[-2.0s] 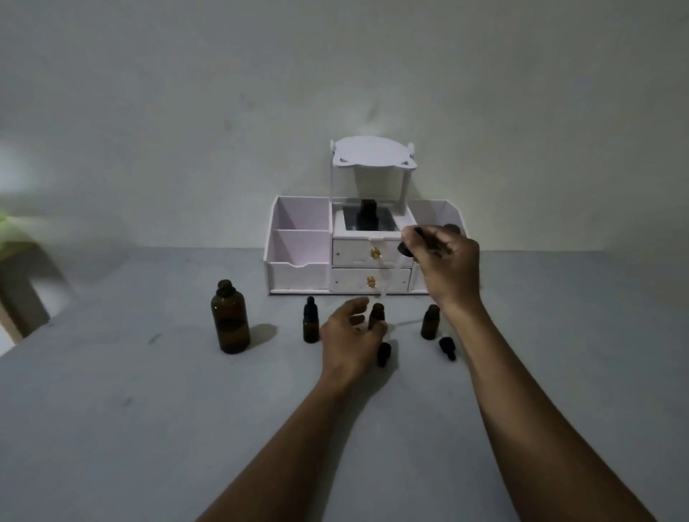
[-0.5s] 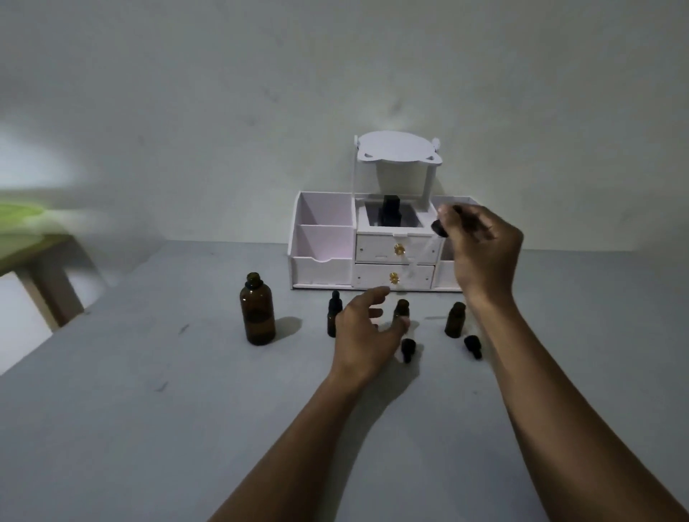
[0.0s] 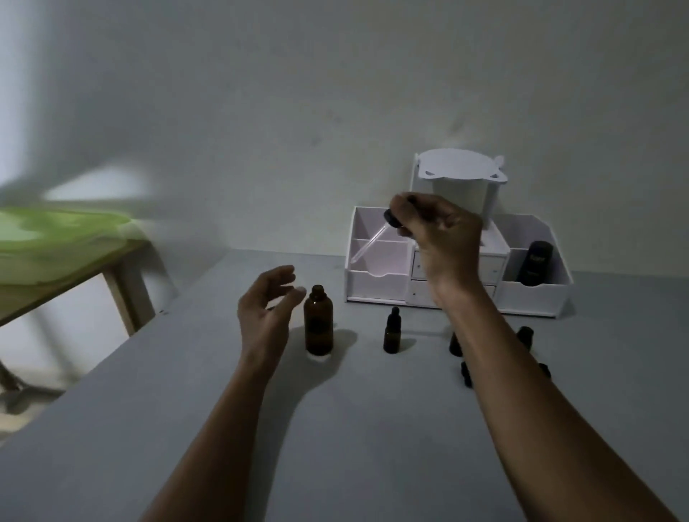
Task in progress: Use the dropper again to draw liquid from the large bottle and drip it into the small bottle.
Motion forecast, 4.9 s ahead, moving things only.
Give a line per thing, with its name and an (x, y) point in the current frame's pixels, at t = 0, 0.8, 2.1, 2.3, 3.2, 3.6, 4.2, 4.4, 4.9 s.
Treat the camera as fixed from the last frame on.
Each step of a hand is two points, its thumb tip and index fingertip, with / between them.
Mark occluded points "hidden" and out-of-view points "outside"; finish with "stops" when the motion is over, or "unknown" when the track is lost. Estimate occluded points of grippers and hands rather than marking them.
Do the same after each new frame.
large glass dropper with black cap: (393, 219) (317, 267) (320, 259) (327, 226) (506, 264) (491, 271) (485, 275) (486, 275) (510, 250)
left hand: (305, 290)/(297, 272) (312, 322)/(317, 301) (312, 322)/(318, 301) (313, 315)/(315, 297) (465, 334)/(446, 310) (470, 343)/(457, 321) (467, 343)/(461, 324) (465, 343)/(461, 326) (466, 342)/(450, 309)
right hand: (394, 204)/(398, 199) (311, 254)/(312, 252) (314, 243)/(315, 245) (323, 208)/(323, 210) (506, 247)/(505, 246) (489, 252)/(489, 251) (484, 255)/(483, 259) (485, 255)/(484, 256) (511, 229)/(513, 229)

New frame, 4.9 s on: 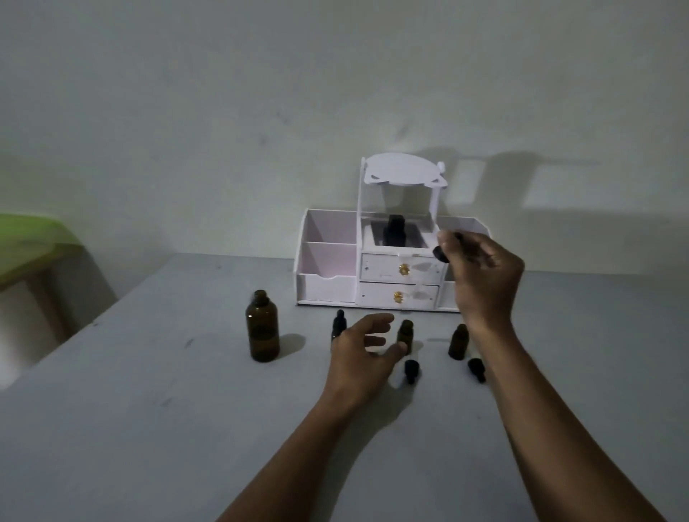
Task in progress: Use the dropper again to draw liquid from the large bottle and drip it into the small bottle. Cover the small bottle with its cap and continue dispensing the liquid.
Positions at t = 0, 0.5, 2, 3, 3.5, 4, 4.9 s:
large glass dropper with black cap: (442, 253) (327, 226) (259, 294) stops
small black dropper cap: (411, 370) (411, 370) (411, 370) (421, 298) (407, 318) stops
left hand: (405, 342)/(392, 310) (236, 297)/(226, 278) (295, 327)/(300, 315) (415, 345)/(405, 320) (411, 348)/(416, 330) (409, 348)/(413, 331) (405, 347)/(409, 328)
right hand: (442, 233)/(445, 233) (327, 207)/(331, 202) (417, 352)/(395, 333) (422, 297)/(425, 286) (401, 315)/(409, 309) (400, 318)/(407, 308) (409, 318)/(410, 297)

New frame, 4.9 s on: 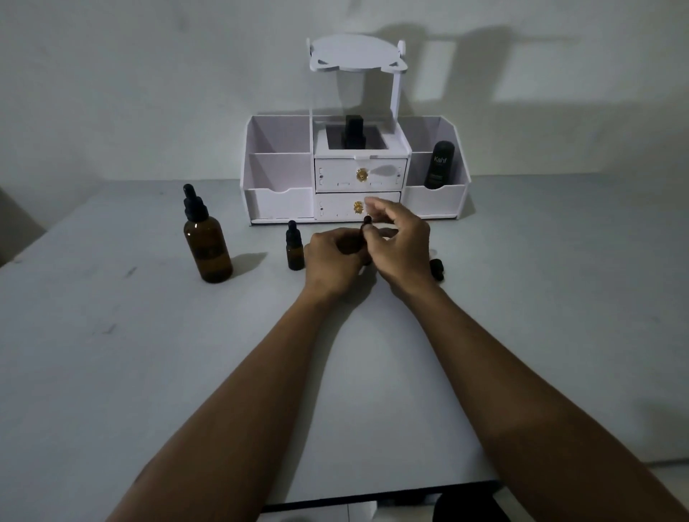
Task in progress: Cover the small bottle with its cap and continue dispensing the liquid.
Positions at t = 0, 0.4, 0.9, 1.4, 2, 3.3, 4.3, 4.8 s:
large glass dropper with black cap: (195, 207) (195, 207) (195, 207) (195, 207) (195, 207) (188, 189) (454, 153) (449, 169)
left hand: (364, 253)/(368, 234) (369, 255)/(370, 236) (367, 253)/(368, 235) (367, 264)/(347, 238) (196, 241)/(176, 209) (220, 247)/(216, 233) (405, 250)/(395, 229) (431, 249)/(401, 222)
right hand: (367, 223)/(368, 201) (369, 227)/(364, 206) (363, 228)/(364, 214) (364, 202)/(373, 178) (199, 186)/(207, 171) (169, 170)/(176, 173) (456, 124)/(456, 130) (452, 146)/(449, 156)

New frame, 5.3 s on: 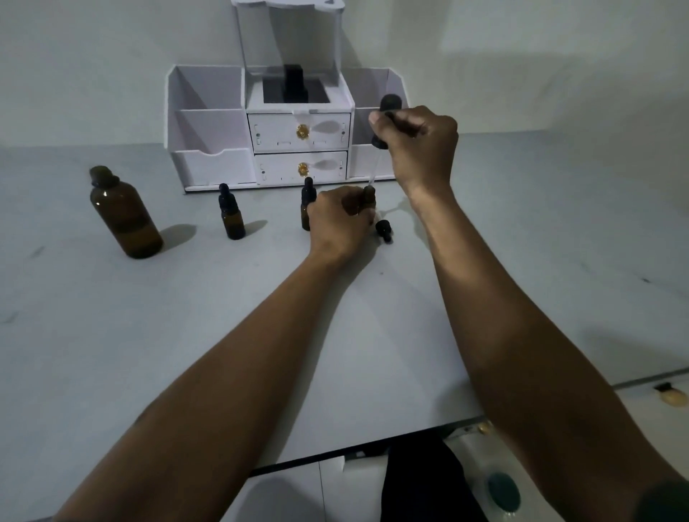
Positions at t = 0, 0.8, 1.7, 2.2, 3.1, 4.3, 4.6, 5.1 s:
large glass dropper with black cap: (380, 139) (382, 136) (202, 32) (92, 76) (105, 172) (57, 94) (118, 3) (382, 77)
left hand: (367, 212)/(367, 194) (366, 212)/(364, 194) (146, 179)/(144, 164) (118, 220)/(105, 182) (115, 213)/(111, 186) (116, 222)/(108, 185) (78, 197)/(48, 167) (353, 202)/(341, 176)
right hand: (375, 116)/(378, 122) (375, 112)/(381, 119) outside (70, 47)/(76, 49) (84, 157)/(86, 152) (23, 62)/(35, 72) outside (379, 45)/(377, 48)

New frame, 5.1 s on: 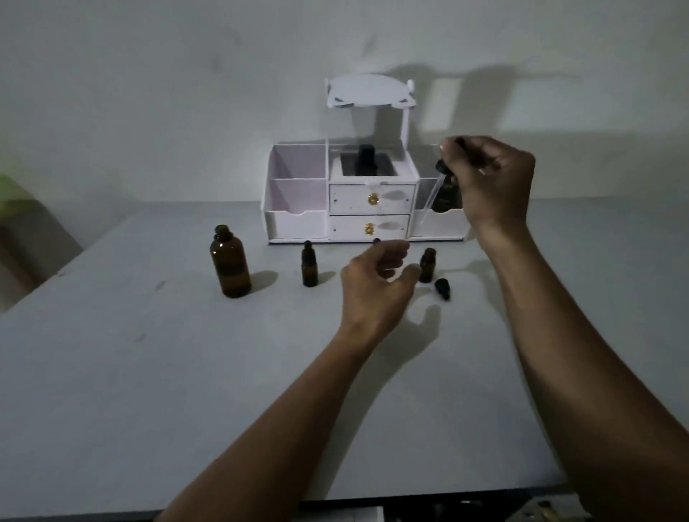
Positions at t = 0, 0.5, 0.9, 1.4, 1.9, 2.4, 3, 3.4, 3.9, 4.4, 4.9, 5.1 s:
large glass dropper with black cap: (447, 165) (463, 191) (452, 199) (449, 202) (462, 195) (373, 152) (240, 165) (220, 188) (222, 230) (215, 202) (323, 102) (422, 138)
left hand: (416, 264)/(406, 240) (439, 265)/(411, 242) (432, 269)/(424, 251) (428, 273)/(425, 254) (437, 268)/(418, 245) (288, 223)/(282, 205) (211, 256)/(214, 234) (228, 271)/(228, 243) (229, 268)/(229, 242) (230, 271)/(229, 243) (231, 243)/(207, 214) (334, 266)/(330, 244)
right hand: (446, 143)/(444, 145) (462, 173)/(462, 171) (450, 180)/(449, 183) (447, 186)/(448, 192) (460, 174)/(462, 177) (374, 132)/(375, 131) (235, 145)/(236, 146) (212, 171)/(212, 171) (211, 214)/(215, 216) (204, 185)/(210, 187) (329, 80)/(327, 77) (426, 118)/(427, 114)

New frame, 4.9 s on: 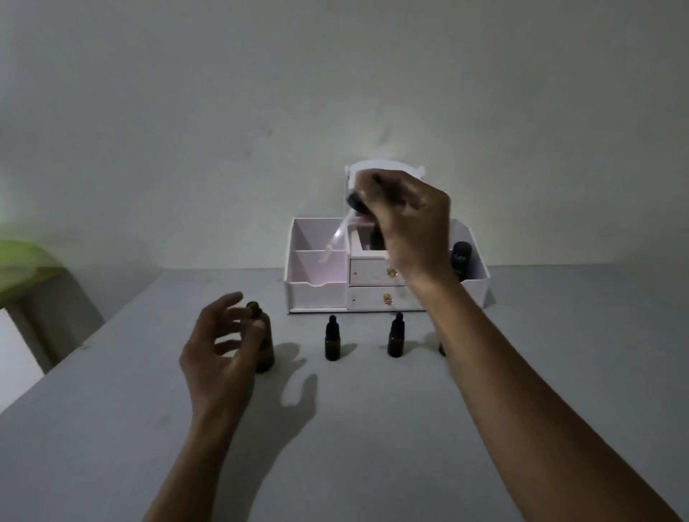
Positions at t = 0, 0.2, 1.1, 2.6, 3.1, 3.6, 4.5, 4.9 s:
large glass dropper with black cap: (358, 201) (446, 229) (476, 273) (476, 272) (409, 247) (274, 245) (256, 248) (261, 252)
left hand: (264, 323)/(243, 296) (364, 347)/(361, 325) (460, 341)/(436, 316) (455, 343)/(438, 319) (322, 317)/(315, 294) (238, 334)/(238, 312) (247, 340)/(250, 319) (246, 341)/(251, 320)
right hand: (365, 185)/(362, 182) (449, 213)/(449, 209) (473, 256)/(473, 256) (474, 255)/(474, 254) (408, 227)/(410, 227) (271, 229)/(274, 228) (252, 231)/(253, 227) (258, 233)/(257, 230)

